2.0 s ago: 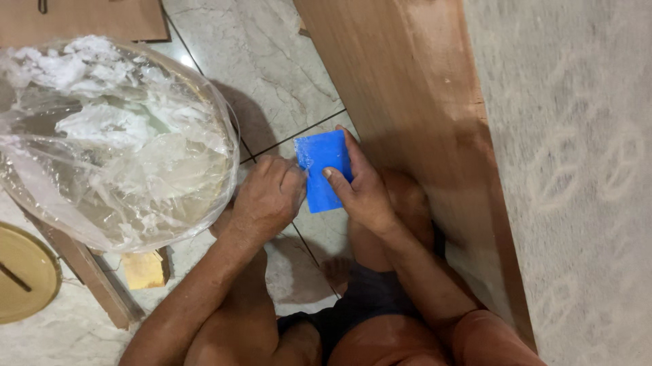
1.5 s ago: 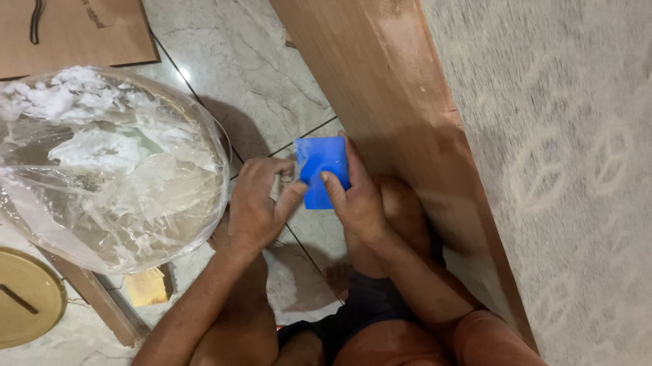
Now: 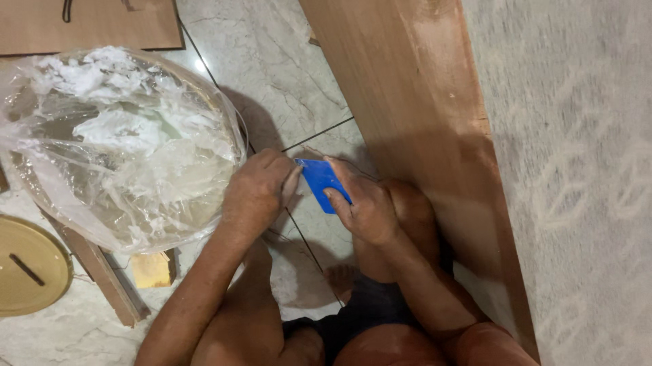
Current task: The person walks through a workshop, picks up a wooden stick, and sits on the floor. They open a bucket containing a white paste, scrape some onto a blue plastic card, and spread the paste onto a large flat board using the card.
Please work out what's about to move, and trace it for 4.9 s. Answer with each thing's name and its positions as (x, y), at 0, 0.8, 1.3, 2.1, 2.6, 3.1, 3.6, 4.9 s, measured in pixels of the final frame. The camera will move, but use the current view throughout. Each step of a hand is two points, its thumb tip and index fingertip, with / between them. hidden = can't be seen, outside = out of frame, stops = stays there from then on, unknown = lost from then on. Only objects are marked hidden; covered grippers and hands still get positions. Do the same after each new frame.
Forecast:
blue plastic card: (324, 184) (328, 185) (328, 186) (334, 184) (328, 179) (327, 170) (333, 185) (318, 185)
scrap of clear plastic film: (296, 168) (299, 172) (292, 181) (310, 189) (313, 179) (312, 173) (310, 181) (296, 172)
left hand: (300, 172)/(292, 168) (302, 178)/(293, 171) (289, 159)/(286, 165) (303, 176)/(313, 184) (315, 163)/(322, 169) (327, 186)/(318, 185) (305, 183)/(316, 189) (303, 184)/(289, 176)
right hand: (328, 190)/(333, 157) (331, 194)/(329, 161) (336, 184)/(343, 149) (350, 176)/(336, 143) (332, 174)/(322, 142) (321, 211)/(324, 136) (358, 196)/(309, 170) (334, 209)/(307, 165)

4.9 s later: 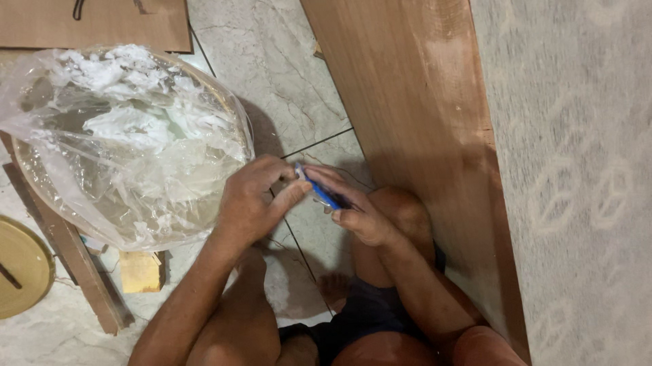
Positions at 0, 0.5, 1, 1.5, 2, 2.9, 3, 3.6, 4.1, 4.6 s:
blue plastic card: (321, 192) (319, 184) (347, 162) (371, 151) (366, 157) (359, 135) (356, 139) (304, 164) (296, 150) (296, 150)
long wooden stick: (63, 242) (63, 242) (63, 242) (63, 242) (63, 242) (63, 242) outside hidden hidden hidden
plastic-lined bucket of white paste: (130, 146) (130, 146) (130, 146) (130, 146) (130, 146) (130, 146) (130, 146) (130, 146) (130, 146) (152, 142)
scrap of clear plastic film: (302, 178) (301, 197) (304, 218) (345, 268) hidden hidden hidden hidden hidden hidden
left hand: (308, 190)/(294, 182) (275, 175)/(278, 183) (286, 215)/(295, 215) (337, 279)/(337, 273) (312, 202)/(332, 193) (82, 252)/(67, 253) (86, 251)/(39, 255) (53, 332)/(33, 321) outside outside
right hand: (337, 215)/(310, 173) (329, 219)/(319, 168) (367, 183)/(345, 139) (387, 167)/(362, 126) (396, 175)/(351, 131) (365, 140)/(330, 129) (356, 142)/(323, 126) (299, 191)/(301, 149) (245, 199)/(249, 147) (235, 196)/(233, 158)

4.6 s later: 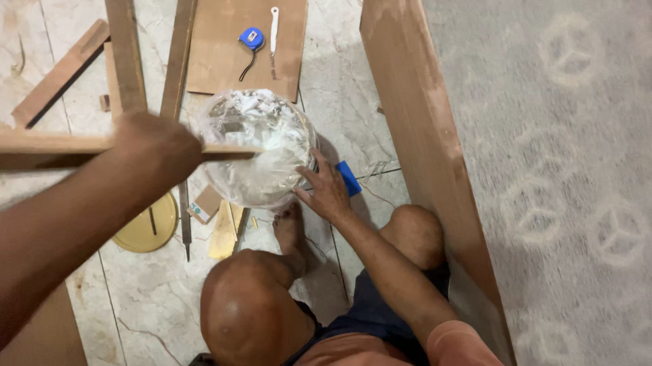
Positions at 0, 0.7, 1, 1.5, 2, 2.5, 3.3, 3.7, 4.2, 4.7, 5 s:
long wooden stick: (97, 150) (199, 173) (220, 182) (222, 123) (224, 137) (264, 190) (394, 90) (364, 97) (363, 66) (356, 47) (345, 88)
plastic-lined bucket of white paste: (255, 148) (256, 151) (266, 136) (333, 100) (336, 101) (341, 107) stops
left hand: (169, 171)/(165, 164) (208, 175)/(196, 184) (230, 205)/(233, 191) (274, 126)/(247, 139) (203, 146)/(188, 158) (227, 208)/(234, 212) (306, 109)/(352, 77) (253, 125)/(304, 92) (302, 91)/(320, 66) (314, 73)/(302, 28) (288, 109)/(277, 66)
right hand: (292, 191)/(296, 166) (289, 176)/(300, 155) (306, 136)/(312, 109) (368, 115)/(380, 89) (366, 120)/(383, 96) (398, 136)/(414, 108) (434, 135)/(472, 101) (433, 137)/(470, 102) (434, 136)/(470, 100) (432, 141)/(467, 104) (427, 138)/(465, 101)

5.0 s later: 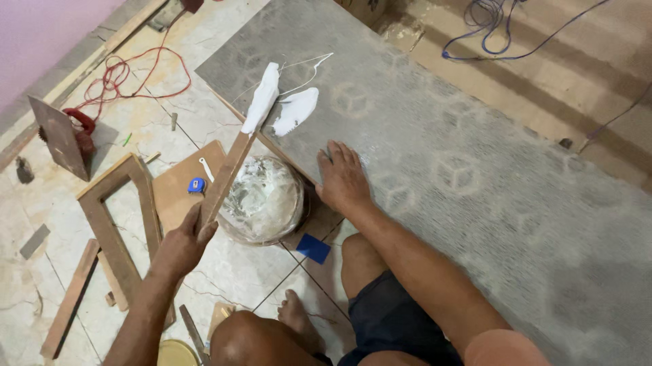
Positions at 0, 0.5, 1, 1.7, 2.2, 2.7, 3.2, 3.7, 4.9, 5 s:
long wooden stick: (219, 193) (265, 216) (262, 254) (297, 240) (239, 255) (313, 220) (311, 241) (228, 283) (191, 227) (191, 227)
left hand: (215, 223)/(198, 201) (246, 254)/(232, 224) (220, 308)/(215, 267) (254, 274)/(275, 241) (180, 323)/(207, 276) (252, 272)/(267, 238) (271, 266)/(269, 250) (161, 320)/(160, 309) (295, 277)/(299, 270) (303, 261)/(308, 253)
right hand: (318, 185)/(322, 151) (342, 219)/(340, 188) (365, 227)/(358, 209) (375, 244)/(367, 229) (372, 240)/(369, 230) (374, 249)/(369, 236) (377, 266)/(375, 259) (379, 265)/(375, 259) (391, 266)/(382, 254) (393, 264)/(384, 252)

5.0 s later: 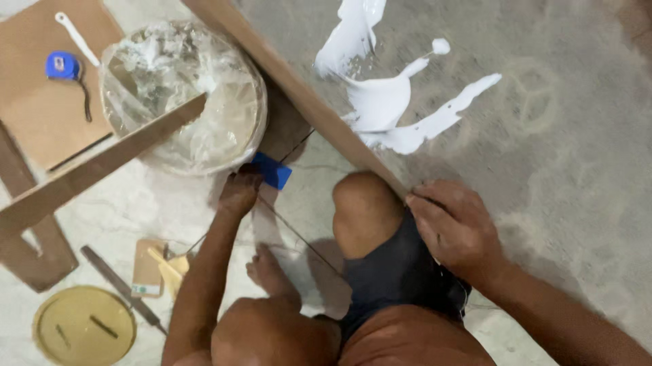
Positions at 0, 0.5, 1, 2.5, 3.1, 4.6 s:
blue plastic card: (272, 171) (262, 181) outside outside outside outside
left hand: (261, 181)/(266, 170) (259, 187)/(255, 182) outside outside outside outside
right hand: (416, 210)/(413, 198) (429, 208)/(426, 180) (412, 200)/(415, 171) (420, 207)/(421, 180) (416, 208)/(421, 178) (394, 234)/(394, 212)

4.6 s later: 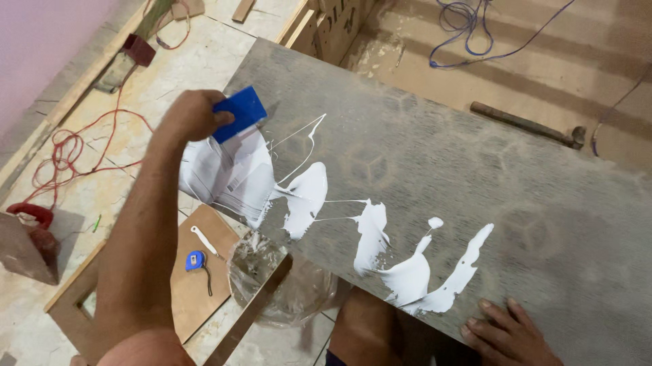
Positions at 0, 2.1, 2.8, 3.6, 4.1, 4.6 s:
blue plastic card: (238, 113) (219, 52) (241, 46) (206, 57) (251, 158) (247, 66)
left hand: (226, 120)/(220, 111) (213, 49)/(204, 49) (240, 47)/(220, 48) (199, 66)/(187, 54) (243, 177)/(238, 178) (246, 83)/(241, 80)

